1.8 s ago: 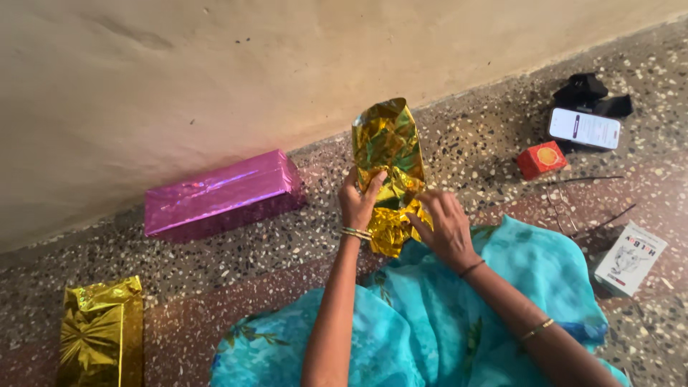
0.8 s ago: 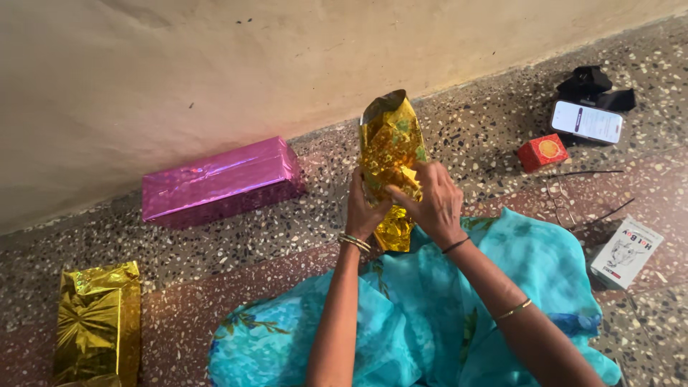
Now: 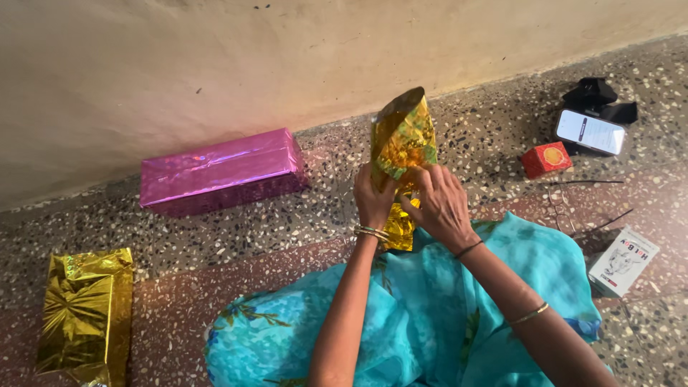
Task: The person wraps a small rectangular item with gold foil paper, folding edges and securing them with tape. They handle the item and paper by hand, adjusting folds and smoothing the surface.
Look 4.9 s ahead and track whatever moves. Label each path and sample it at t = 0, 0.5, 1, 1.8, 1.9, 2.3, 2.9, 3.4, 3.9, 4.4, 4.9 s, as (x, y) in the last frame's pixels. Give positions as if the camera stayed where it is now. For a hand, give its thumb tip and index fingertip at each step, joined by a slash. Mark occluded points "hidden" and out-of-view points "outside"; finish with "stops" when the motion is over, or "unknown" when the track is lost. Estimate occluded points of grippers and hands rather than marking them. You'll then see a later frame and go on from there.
small box in gold foil wrapping paper: (402, 167) (405, 168) (403, 172) (406, 172) (407, 171) (410, 170) (412, 172) (412, 173) (407, 175) (407, 178) (400, 181)
left hand: (393, 176)/(383, 166) (402, 177)/(382, 161) (395, 173)/(375, 162) (382, 171)/(375, 176) (382, 170)/(374, 177) (396, 176)/(371, 160) (406, 196)/(358, 153) (399, 179)/(358, 137) (377, 161)/(370, 162) (379, 161)/(372, 158) (373, 163)/(370, 155)
right hand: (401, 197)/(416, 170) (408, 185)/(418, 170) (409, 167)/(417, 168) (423, 162)/(418, 158) (421, 164)/(420, 161) (430, 163)/(427, 162) (430, 165)/(427, 163) (431, 169)/(426, 169) (426, 168)/(435, 174) (424, 163)/(418, 162) (410, 182)/(406, 170)

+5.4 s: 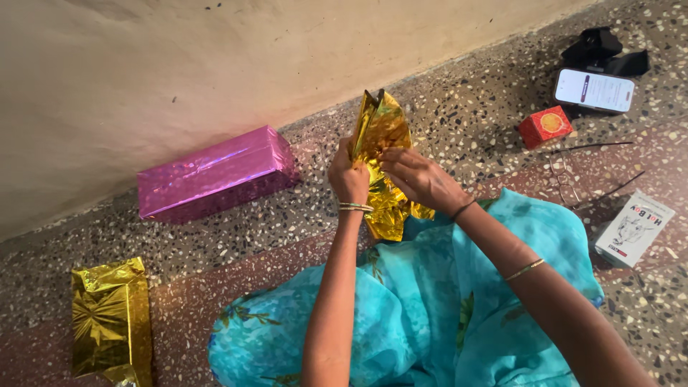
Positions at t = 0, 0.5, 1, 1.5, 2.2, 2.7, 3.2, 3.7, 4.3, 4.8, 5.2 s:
left hand: (356, 149)/(355, 142) (335, 121)/(341, 130) (367, 171)/(343, 153) (359, 134)/(348, 126) (359, 158)/(310, 135) (370, 156)/(358, 147) (358, 165)/(349, 156) (371, 181)/(358, 161) (378, 187)/(371, 160) stops
right hand: (391, 178)/(384, 166) (399, 191)/(379, 167) (401, 190)/(378, 165) (397, 191)/(378, 166) (395, 192)/(378, 164) (394, 193)/(377, 165) (392, 192)/(376, 165) (391, 193)/(377, 167) (393, 192)/(383, 168) (386, 160)/(404, 120) (377, 158)/(371, 125)

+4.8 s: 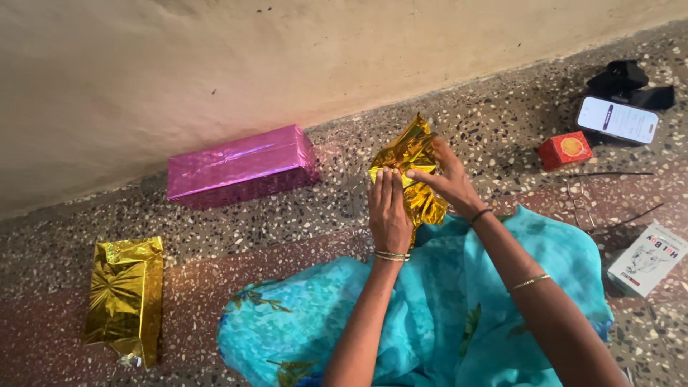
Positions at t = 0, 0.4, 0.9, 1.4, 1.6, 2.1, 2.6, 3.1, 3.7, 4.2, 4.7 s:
small box in gold foil wrapping paper: (410, 175) (408, 172) (409, 184) (406, 187) (406, 190) (405, 190) (409, 191) (410, 184) (411, 186) stops
left hand: (396, 200)/(393, 170) (399, 199)/(394, 170) (395, 194)/(393, 170) (387, 197)/(392, 180) (389, 193)/(390, 180) (398, 192)/(377, 159) (410, 195)/(399, 151) (408, 178)/(394, 140) (409, 182)/(394, 144) (412, 187)/(397, 147) (420, 196)/(399, 149)
right hand: (410, 173)/(431, 137) (401, 170)/(399, 138) (418, 160)/(394, 164) (430, 193)/(406, 185) (432, 203)/(402, 189) (425, 215)/(405, 200) (428, 206)/(408, 199) (428, 212)/(409, 191) (442, 191)/(452, 180) (423, 190)/(424, 198) (428, 194)/(429, 197)

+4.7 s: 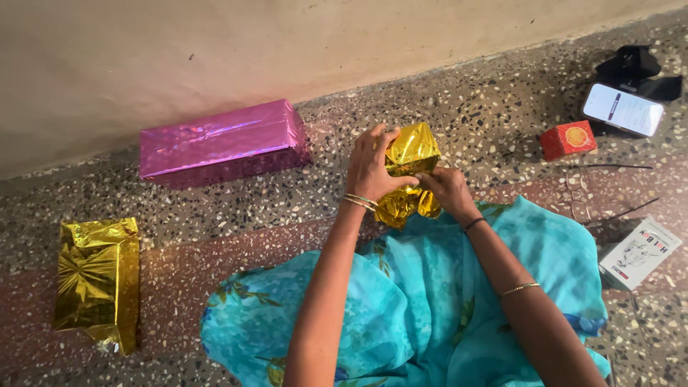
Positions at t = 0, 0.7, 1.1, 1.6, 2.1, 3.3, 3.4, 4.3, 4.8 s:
left hand: (414, 181)/(394, 130) (417, 186)/(368, 142) (420, 183)/(386, 159) (422, 188)/(383, 159) (420, 183)/(395, 164) (414, 181)/(394, 167) stops
right hand: (421, 177)/(422, 180) (421, 185)/(419, 186) (421, 186)/(418, 195) (421, 185)/(417, 193) (418, 190)/(423, 199) (608, 272)/outside (595, 272)/outside (615, 286)/(654, 289) (612, 291)/(631, 283)

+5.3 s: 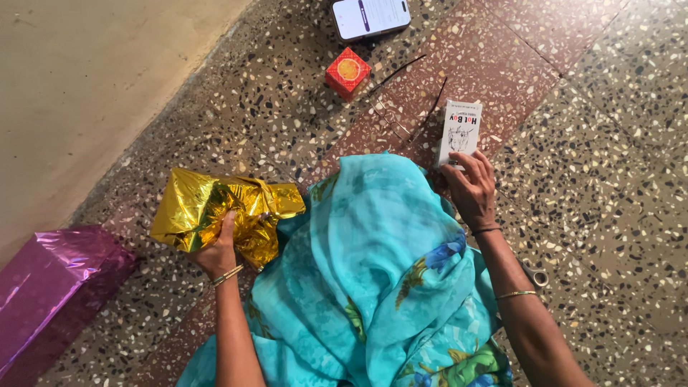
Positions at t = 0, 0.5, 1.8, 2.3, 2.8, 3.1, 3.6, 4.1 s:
small box in gold foil wrapping paper: (222, 213) (222, 210) (209, 226) (206, 237) (205, 239) (213, 235) stops
left hand: (230, 213)/(203, 213) (233, 210)/(206, 210) (193, 223)/(173, 216) (194, 222)/(197, 217) (184, 236)/(164, 212) (218, 240)/(202, 214) (220, 232)/(217, 207) (218, 233)/(218, 211)
right hand: (449, 175)/(446, 167) (460, 159)/(457, 155) (210, 229)/(202, 227) (207, 242)/(187, 235) (209, 237)/(194, 231) (219, 235)/(198, 228) (185, 231)/(180, 229) (200, 230)/(190, 229)

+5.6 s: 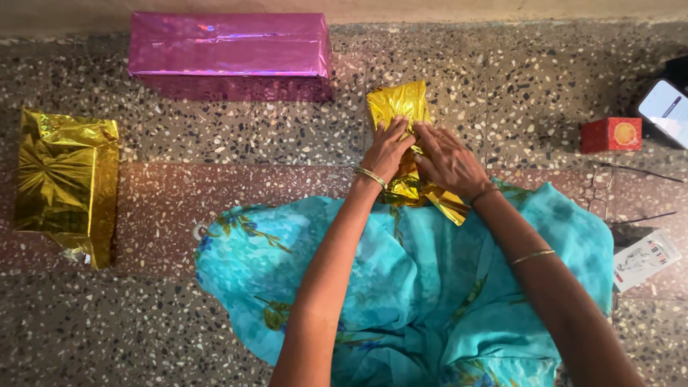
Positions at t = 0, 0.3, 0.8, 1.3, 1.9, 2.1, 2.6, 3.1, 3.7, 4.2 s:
left hand: (398, 148)/(411, 139) (394, 147)/(412, 139) (388, 152)/(407, 130) (396, 153)/(406, 110) (397, 148)/(405, 109) (391, 149)/(410, 116) (413, 139)/(413, 114) (401, 121)/(404, 113) (410, 136)/(408, 109) (408, 122)/(408, 112)
right hand: (416, 160)/(418, 125) (452, 155)/(449, 135) (461, 160)/(458, 151) (439, 141)/(430, 127) (426, 132)/(420, 128) (428, 131)/(423, 126) (428, 127)/(423, 121) (452, 139)/(445, 128) (445, 129)/(448, 125) (424, 144)/(422, 135)

